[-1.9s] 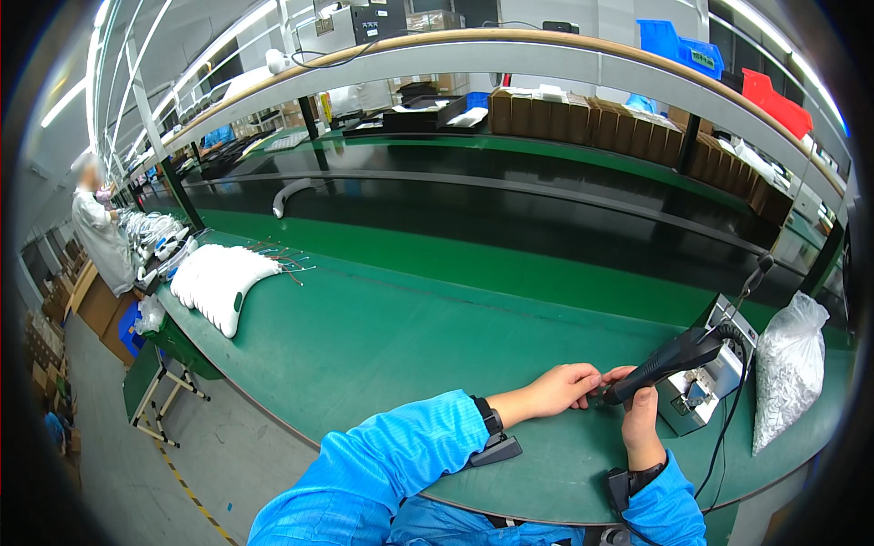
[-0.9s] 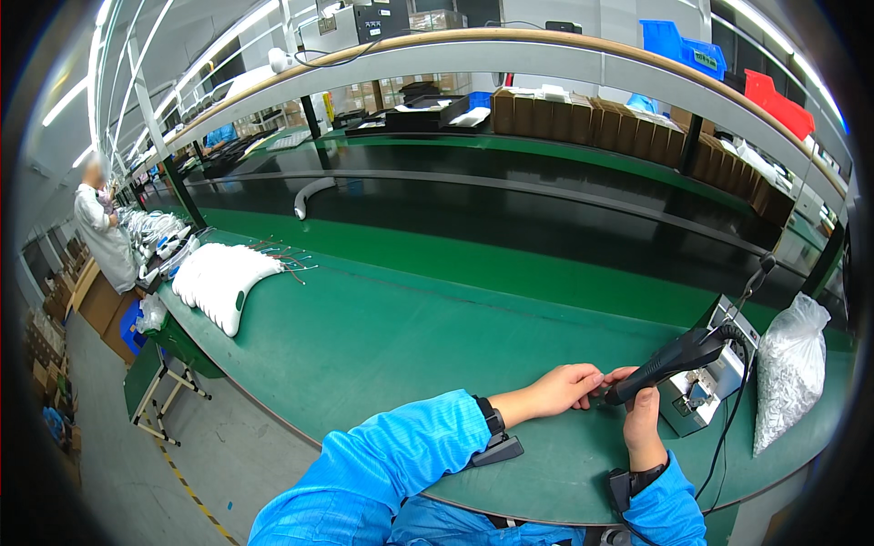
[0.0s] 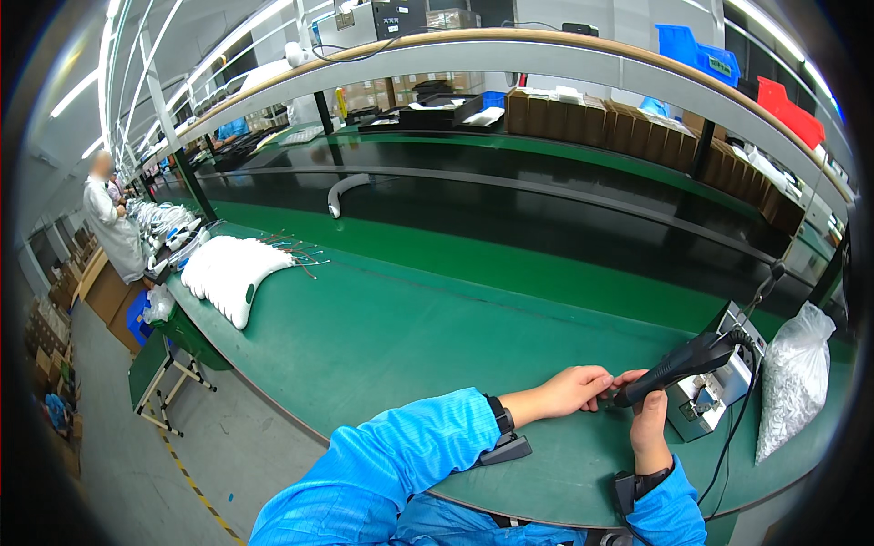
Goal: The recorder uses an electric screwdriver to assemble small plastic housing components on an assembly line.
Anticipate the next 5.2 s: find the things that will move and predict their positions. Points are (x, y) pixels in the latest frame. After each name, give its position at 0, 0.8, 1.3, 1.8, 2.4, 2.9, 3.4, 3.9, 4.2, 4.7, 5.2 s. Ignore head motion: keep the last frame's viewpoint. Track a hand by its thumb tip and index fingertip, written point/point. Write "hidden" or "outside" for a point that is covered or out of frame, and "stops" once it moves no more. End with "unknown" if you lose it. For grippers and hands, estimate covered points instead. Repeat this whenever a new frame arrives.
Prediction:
black electric screwdriver: (676, 369) (676, 369) (676, 367) (678, 368) (677, 369) (676, 369) (678, 372) (678, 373) (682, 368) (710, 371) (749, 411)
curved white plastic housing: (340, 187) (340, 187) (340, 187) (340, 187) (340, 187) (340, 187) (340, 187) (489, 195) (507, 239) (553, 349) (602, 416)
right hand: (661, 395)/(628, 379) (661, 397)/(627, 379) (659, 397)/(627, 378) (662, 398)/(629, 378) (662, 395)/(628, 379) (662, 396)/(628, 379) (660, 399)/(628, 379) (662, 399)/(627, 380) (666, 397)/(634, 375) (693, 403)/(677, 363) (773, 413)/(741, 383)

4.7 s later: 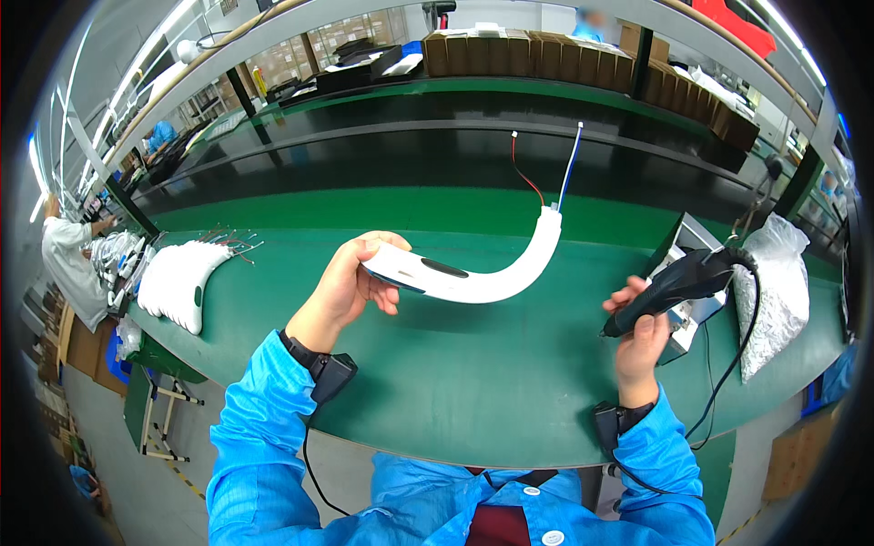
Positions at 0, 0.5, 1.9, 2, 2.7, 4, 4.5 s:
black electric screwdriver: (669, 289) (722, 330) (660, 311) (658, 309) (650, 310) (730, 270) (671, 299)
curved white plastic housing: (481, 285) (549, 351) (575, 318) (574, 318) (572, 319) (593, 310) (557, 310)
left hand: (372, 241)/(403, 251) (488, 316)/(491, 293) (629, 253)/(637, 263) (629, 253)/(638, 264) (630, 252)/(636, 264) (625, 248)/(633, 258) (622, 240)/(632, 250)
right hand: (654, 325)/(631, 283) (752, 333)/(708, 300) (696, 342)/(629, 297) (693, 342)/(627, 296) (672, 340)/(615, 298) (754, 286)/(712, 249) (708, 324)/(646, 278)

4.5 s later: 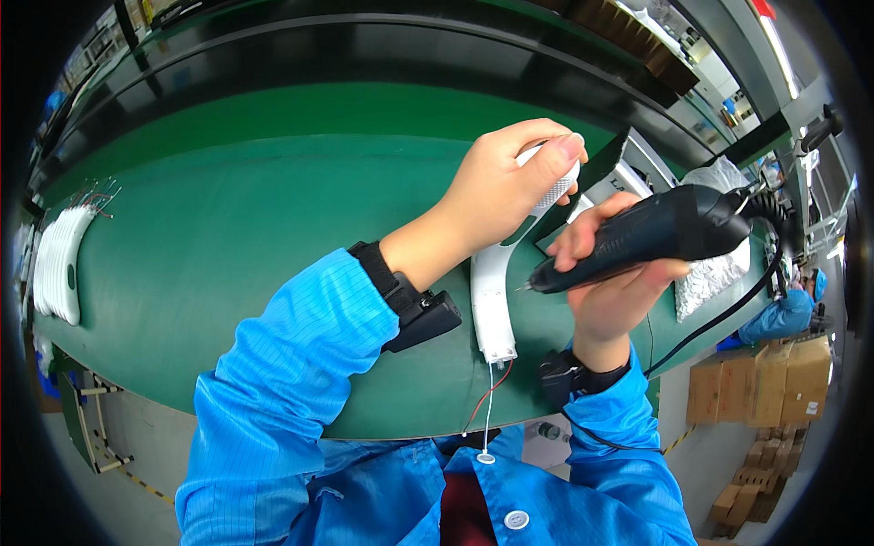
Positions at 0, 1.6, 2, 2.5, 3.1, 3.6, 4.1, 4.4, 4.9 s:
black electric screwdriver: (642, 236) (652, 245) (613, 233) (592, 210) (579, 211) stops
curved white plastic housing: (490, 266) (380, 137) (326, 48) outside stops
left hand: (575, 143)/(580, 161) (363, 60)/(344, 62) (367, 119)/(360, 75) (500, 213)/(501, 207) (493, 214)/(491, 218) (494, 214)/(491, 223) stops
right hand: (699, 282)/(600, 200) (695, 294)/(636, 211) (649, 267)/(580, 201) (583, 246)/(534, 195) (573, 245)/(520, 206) (571, 241)/(522, 208) (575, 241)/(522, 209) (575, 241)/(522, 214) (567, 235)/(522, 210)

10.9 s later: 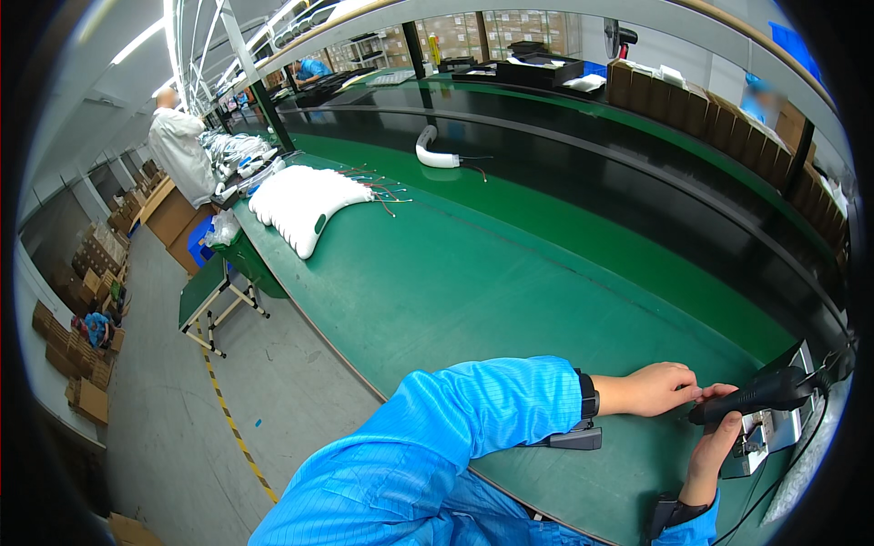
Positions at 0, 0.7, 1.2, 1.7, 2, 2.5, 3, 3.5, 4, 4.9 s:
black electric screwdriver: hidden (754, 395) (754, 395) (754, 395) (753, 398) (754, 399) (754, 400) (754, 396) (759, 394) (820, 412)
curved white plastic housing: (427, 156) (427, 156) (427, 156) (427, 156) (427, 156) (427, 156) (540, 189) (655, 244) (599, 266) (762, 439)

